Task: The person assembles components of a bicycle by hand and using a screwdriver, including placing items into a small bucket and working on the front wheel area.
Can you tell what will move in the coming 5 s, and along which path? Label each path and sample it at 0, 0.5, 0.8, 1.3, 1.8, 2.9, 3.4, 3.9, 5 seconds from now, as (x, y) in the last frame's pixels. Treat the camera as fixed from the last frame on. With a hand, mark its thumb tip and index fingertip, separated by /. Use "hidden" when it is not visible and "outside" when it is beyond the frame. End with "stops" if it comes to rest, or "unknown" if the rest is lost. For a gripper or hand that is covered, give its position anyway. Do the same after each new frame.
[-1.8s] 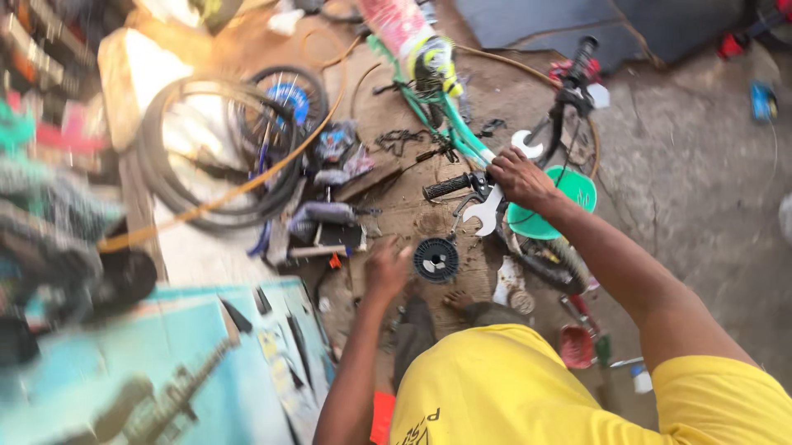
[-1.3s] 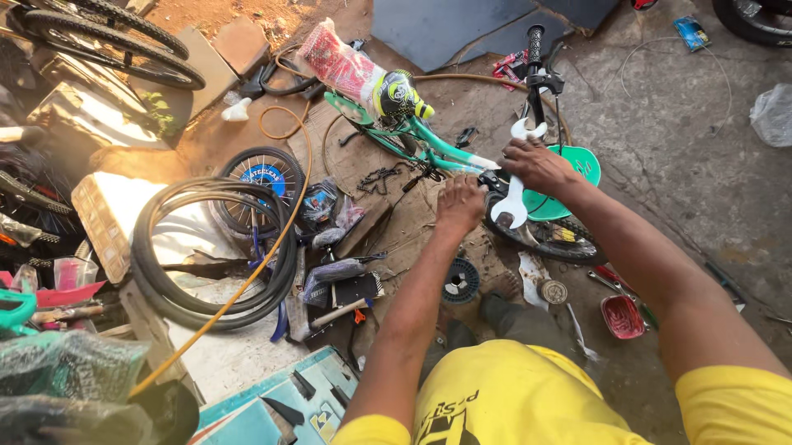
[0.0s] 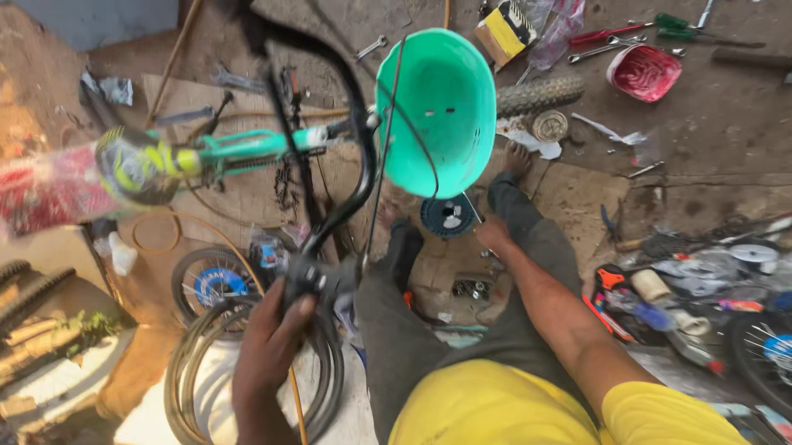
green children's bicycle with basket: (278, 145) (301, 128) (346, 109) (331, 161) (321, 186) (325, 160) (336, 178) (333, 180) (330, 181)
round blue plastic stool: (448, 213) (451, 200) (465, 233) (457, 222) hidden hidden hidden hidden hidden
left hand: (305, 309)/(307, 291) (342, 178)/(347, 166) (368, 127)/(373, 114) (351, 171)/(353, 157) (373, 167)/(368, 155) (438, 105)/(440, 91) (441, 98)/(441, 93) (434, 113)/(433, 111) (420, 139)/(390, 148)
right hand: (466, 225)/(472, 226) (438, 196)/(435, 187) (432, 199)/(429, 189) (403, 187)/(398, 175) (430, 179)/(428, 164) unknown

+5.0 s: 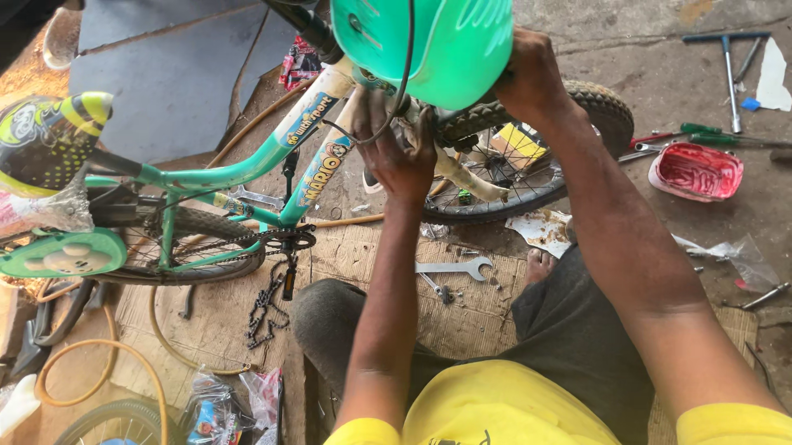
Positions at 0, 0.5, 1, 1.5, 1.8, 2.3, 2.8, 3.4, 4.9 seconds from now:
green children's bicycle with basket: (285, 155) (285, 152) (291, 147) (274, 147) (282, 151) (284, 161) (284, 153) (290, 134) (383, 161)
left hand: (424, 111)/(376, 92) (443, 71)/(364, 63) (439, 103)/(417, 68) (450, 108)/(423, 88) (404, 113)/(451, 99) (390, 119)/(429, 103) (389, 107)/(438, 70) (403, 110)/(429, 73) (348, 131)/(372, 138)

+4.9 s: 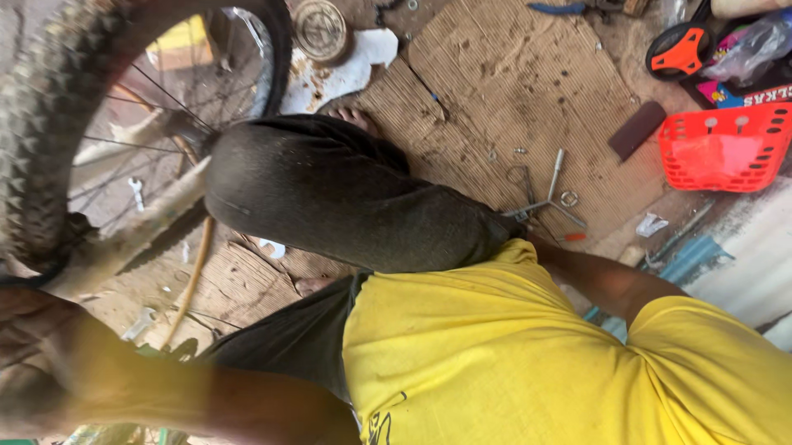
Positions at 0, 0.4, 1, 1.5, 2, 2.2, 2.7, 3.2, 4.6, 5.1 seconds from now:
green children's bicycle with basket: (87, 266) (102, 264) (79, 273) (81, 270) (84, 256) (82, 256) (75, 261) (76, 257) (78, 273) (131, 343)
small tub of nuts and bolts: hidden (514, 205) (483, 83) (484, 94) stops
left hand: outside outside/(5, 338) outside/(13, 336) outside/(14, 305) (15, 333)/(44, 291) (18, 329)/(47, 286) (19, 326)/(52, 286) (26, 309)/(66, 273) (46, 298)/(99, 276) (229, 98)/(260, 79)
right hand: (504, 245)/(503, 241) (521, 184)/(516, 175) (512, 67)/(511, 60) (494, 58)/(494, 61) (505, 83)/(501, 74) (504, 79)/(498, 79) (506, 61)/(504, 59) (486, 97)/(482, 88) (494, 128)/(487, 122) (490, 116)/(477, 113)

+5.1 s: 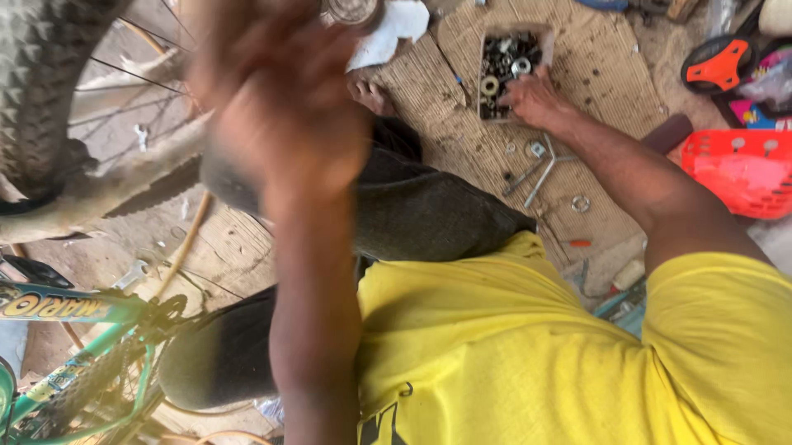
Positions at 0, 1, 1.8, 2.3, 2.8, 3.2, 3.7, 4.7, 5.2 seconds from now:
brown cardboard sheet: (507, 142) (507, 142) (507, 142) (507, 142) (507, 142) (507, 142) (507, 142) (507, 142) (561, 113)
left hand: (250, 28)/(286, 12) outside (527, 10)/(515, 19) unknown
right hand: (511, 109)/(499, 104) (521, 79)/(516, 72) (501, 76)/(503, 78) unknown

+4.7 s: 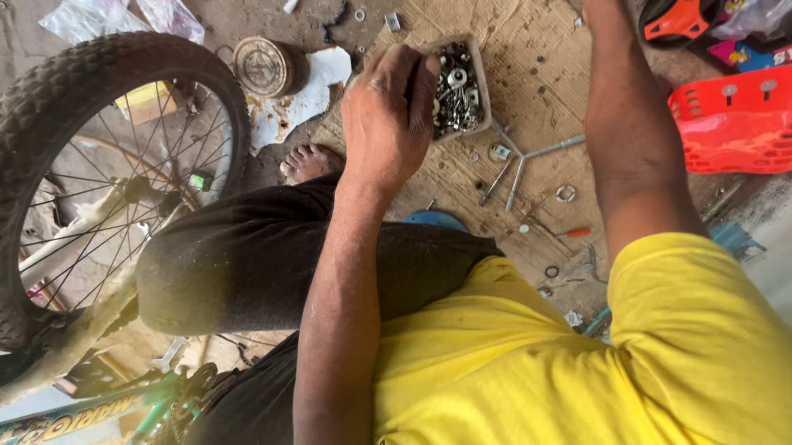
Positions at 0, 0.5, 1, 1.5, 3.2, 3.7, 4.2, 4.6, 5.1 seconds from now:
brown cardboard sheet: (520, 124) (518, 115) (523, 163) outside stops
small metal bolt: hidden hidden hidden hidden hidden (290, 347) (272, 305) (270, 327) (235, 369)
left hand: (430, 59)/(418, 75) (418, 48)/(415, 75) (431, 42)/(419, 69) (406, 53)/(392, 76) (182, 300)/(198, 290) (284, 356)/(303, 349) (267, 314)/(290, 304) (273, 316)/(298, 291) (309, 249)/(302, 252)
right hand: outside (558, 21)/(563, 9) (521, 79)/(525, 84) (626, 37)/(634, 30) outside (286, 347)/(284, 340) (281, 301)/(270, 297) (268, 315)/(272, 309) (273, 335)/(285, 317)

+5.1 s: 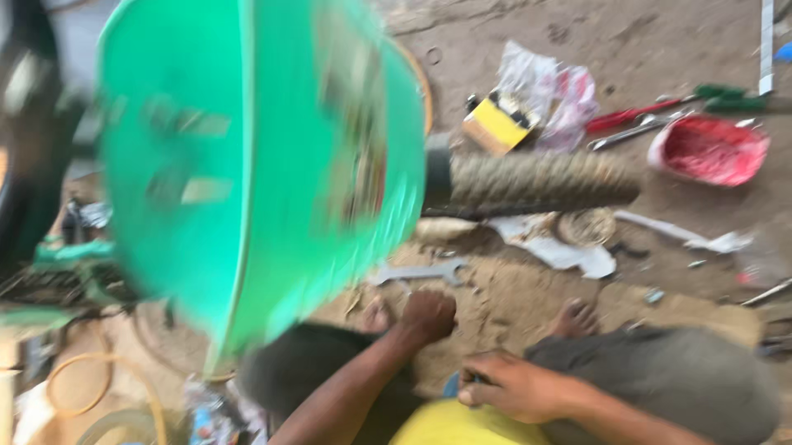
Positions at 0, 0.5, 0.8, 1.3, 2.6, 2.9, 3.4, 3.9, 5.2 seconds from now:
green children's bicycle with basket: (136, 247) (136, 247) (136, 247) (136, 247) (177, 225) (180, 226) (184, 224) (180, 222) (179, 244)
left hand: (459, 329)/(446, 320) (477, 362)/(474, 345) outside outside (315, 238)/(336, 262) (324, 207)/(352, 234) (369, 208)/(376, 220) (373, 203)/(379, 213) (412, 186)/(385, 176)
right hand: (465, 401)/(472, 393) (496, 360)/(495, 359) outside (270, 417)/(364, 390) (441, 176)/(424, 196) (452, 175)/(432, 190) (439, 141)/(421, 166) (466, 93)/(436, 163) (446, 166)/(441, 169)

